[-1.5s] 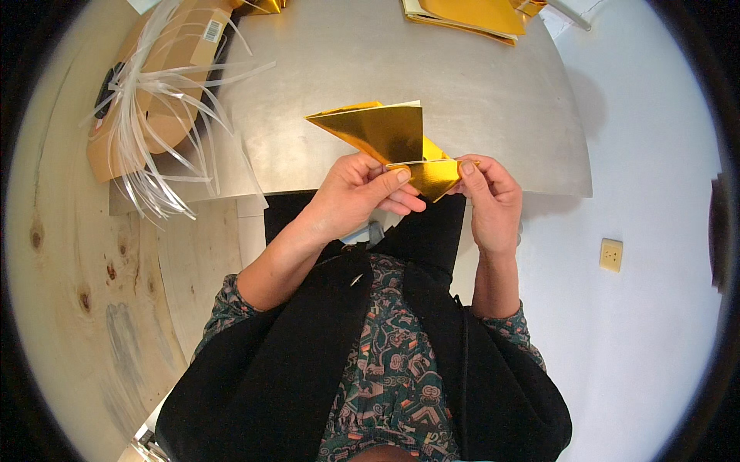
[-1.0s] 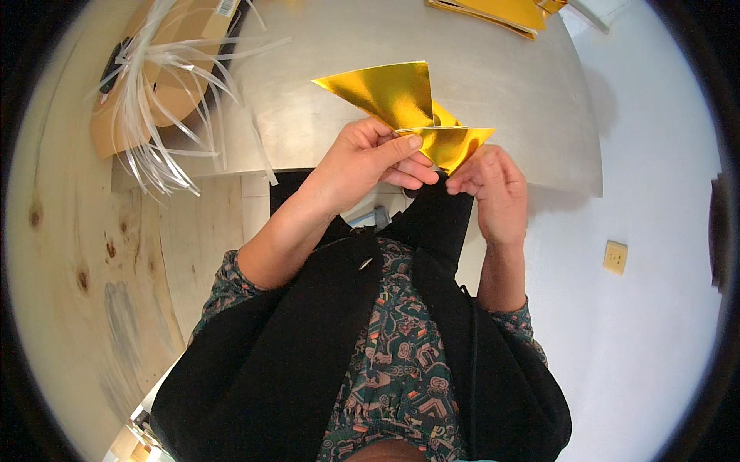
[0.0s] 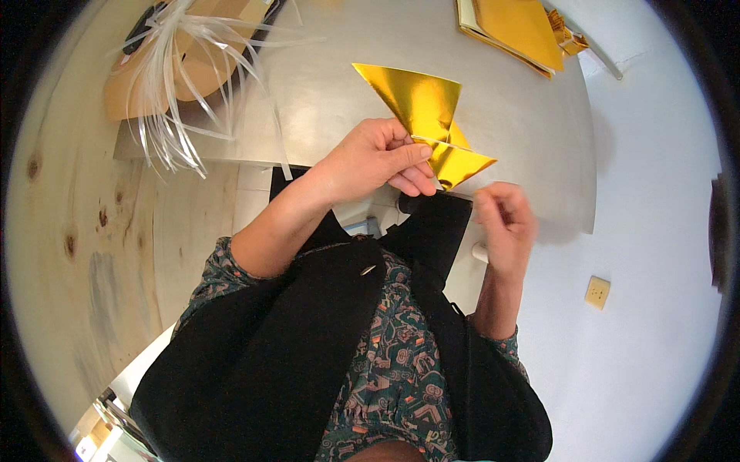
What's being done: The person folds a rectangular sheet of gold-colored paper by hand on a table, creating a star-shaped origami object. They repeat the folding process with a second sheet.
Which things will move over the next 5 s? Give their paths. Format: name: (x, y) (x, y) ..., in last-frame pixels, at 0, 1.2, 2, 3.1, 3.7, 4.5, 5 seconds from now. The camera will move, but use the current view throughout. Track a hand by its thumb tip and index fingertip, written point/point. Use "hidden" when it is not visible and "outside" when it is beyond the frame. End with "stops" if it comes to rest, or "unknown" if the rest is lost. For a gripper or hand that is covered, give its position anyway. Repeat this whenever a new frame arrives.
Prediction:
folded gold foil paper: (432, 125) (454, 126) (460, 134) (420, 191) (421, 191) (415, 186) (419, 184)
left hand: (431, 149)/(432, 162) (428, 147)/(434, 157) (429, 159)/(437, 161) (407, 188)/(413, 167) (404, 184)/(407, 170) (407, 169)/(401, 168) (408, 166)/(390, 186)
right hand: (476, 192)/(479, 193) (450, 175)/(462, 165) (446, 180)/(460, 166) (463, 190)/(460, 172) (438, 192)/(435, 178) (431, 180)/(433, 176) (444, 173)/(444, 175)

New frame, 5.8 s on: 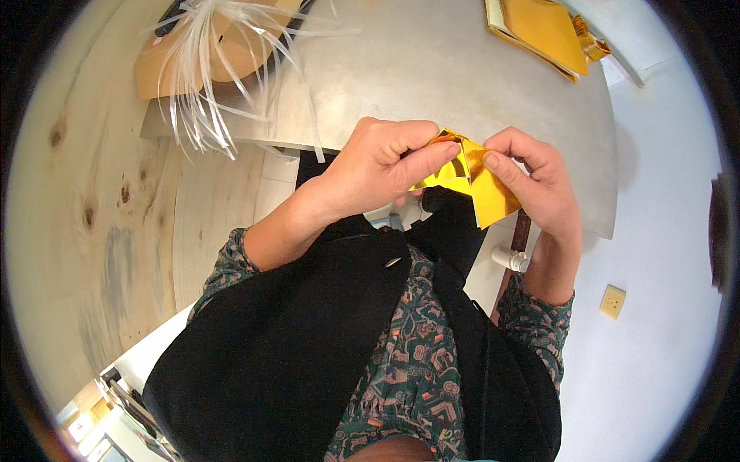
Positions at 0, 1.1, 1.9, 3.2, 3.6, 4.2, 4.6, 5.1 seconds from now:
folded gold foil paper: (466, 172) (485, 146) (498, 160) (486, 138) (484, 127) (478, 131) (480, 137) (468, 148)
left hand: (456, 151)/(436, 170) (452, 126)/(462, 116) (438, 98)/(450, 90) (458, 149)/(463, 142) (452, 171)/(459, 163) (460, 170)/(454, 167) (464, 173)/(451, 166) (457, 157)/(459, 152)
right hand: (485, 158)/(482, 163) (534, 163)/(545, 134) (484, 173)/(498, 147) (492, 186)/(491, 168) (488, 186)/(494, 169) (492, 177)/(496, 171) (491, 175)/(508, 156) (491, 182)/(501, 158)

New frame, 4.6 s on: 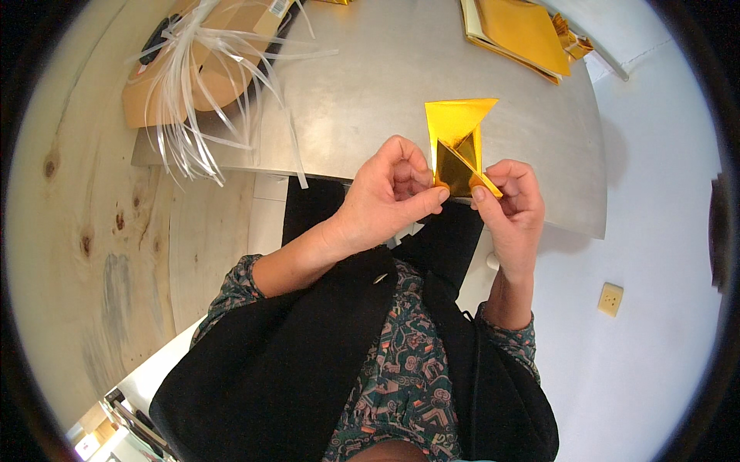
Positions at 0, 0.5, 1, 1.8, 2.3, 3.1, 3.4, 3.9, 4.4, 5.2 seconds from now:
folded gold foil paper: (458, 152) (446, 164) (447, 164) (452, 149) (448, 147) (454, 153) (455, 160) (441, 136) (452, 151) (447, 160)
left hand: (443, 190)/(430, 184) (436, 175)/(438, 168) (435, 176)/(440, 170) (434, 156)/(437, 155) (434, 160)/(432, 164) (438, 163)/(437, 171) (444, 176)/(444, 180) (425, 151)/(431, 151) (431, 161)/(445, 155) (430, 169)/(440, 168)
right hand: (472, 189)/(488, 169) (472, 196)/(481, 171) (477, 192)/(481, 178) (475, 192)/(472, 177) (459, 191)/(456, 196) (473, 190)/(477, 185) (461, 194)/(467, 169) (486, 176)/(509, 148) (473, 179)/(474, 178) (501, 173)/(497, 184)

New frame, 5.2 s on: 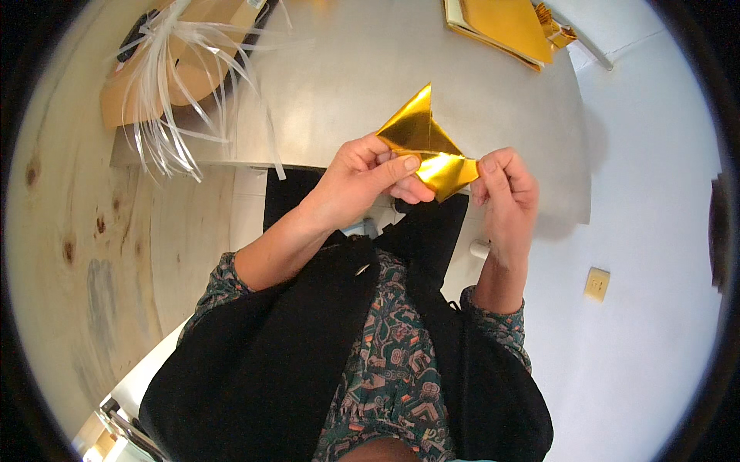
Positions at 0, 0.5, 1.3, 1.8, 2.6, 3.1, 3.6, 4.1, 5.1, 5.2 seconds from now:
folded gold foil paper: (428, 147) (430, 146) (429, 140) (427, 135) (428, 154) (435, 143) (421, 156) (396, 119) (398, 130) (396, 131)
left hand: (410, 156)/(420, 154) (408, 153)/(414, 156) (410, 149)/(419, 153) (407, 147)/(417, 151) (406, 140)/(422, 162) (407, 145)/(424, 162) (403, 143)/(407, 166) (394, 133)/(401, 127) (388, 180)/(403, 136) (389, 184)/(403, 138)
right hand: (483, 158)/(479, 169) (453, 173)/(450, 177) (441, 180)/(437, 182) (445, 181)/(443, 188) (430, 179)/(441, 162) (456, 162)/(466, 165) (431, 179)/(434, 172) (447, 163)/(468, 125) (417, 179)/(421, 136) (412, 185)/(417, 138)

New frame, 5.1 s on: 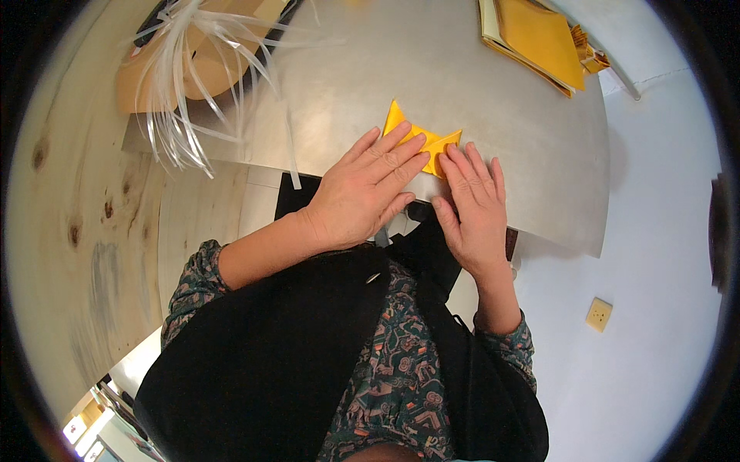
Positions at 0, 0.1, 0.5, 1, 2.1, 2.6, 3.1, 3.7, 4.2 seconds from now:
left hand: (406, 196)/(427, 153) (407, 200)/(426, 155) (413, 212)/(431, 162) (409, 229)/(434, 163) (410, 227)/(431, 165) (408, 213)/(429, 164) (400, 215)/(425, 160) (379, 204)/(394, 152) (377, 175)/(386, 143)
right hand: (435, 198)/(444, 155) (430, 203)/(440, 156) (428, 209)/(439, 161) (434, 206)/(440, 162) (444, 208)/(442, 168) (442, 188)/(438, 153) (434, 187)/(432, 147) (424, 196)/(424, 152) (418, 204)/(415, 157)

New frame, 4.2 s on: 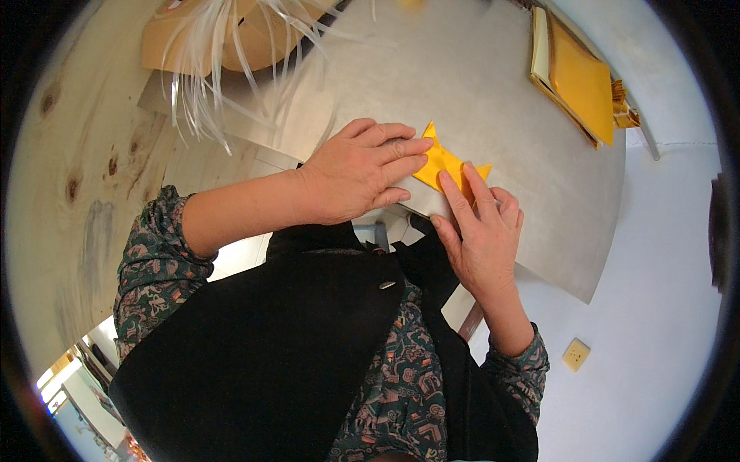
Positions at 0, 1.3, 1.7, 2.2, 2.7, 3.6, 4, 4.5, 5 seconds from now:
folded gold foil paper: (447, 170) (444, 170) (445, 172) (447, 167) (443, 198) (480, 168) (492, 92) (434, 3) outside
left hand: (404, 187)/(419, 157) (407, 167)/(419, 142) (408, 161)/(414, 140) (403, 162)/(419, 140) (390, 157)/(405, 144) (459, 158)/(457, 152) (446, 40)/(443, 51) outside outside
right hand: (436, 222)/(444, 177) (438, 223)/(445, 178) (438, 222)/(445, 178) (437, 221)/(445, 178) (459, 221)/(464, 194) (525, 177)/(514, 161) (521, 115)/(516, 116) (454, 13)/(452, 16) (445, 3)/(447, 4)

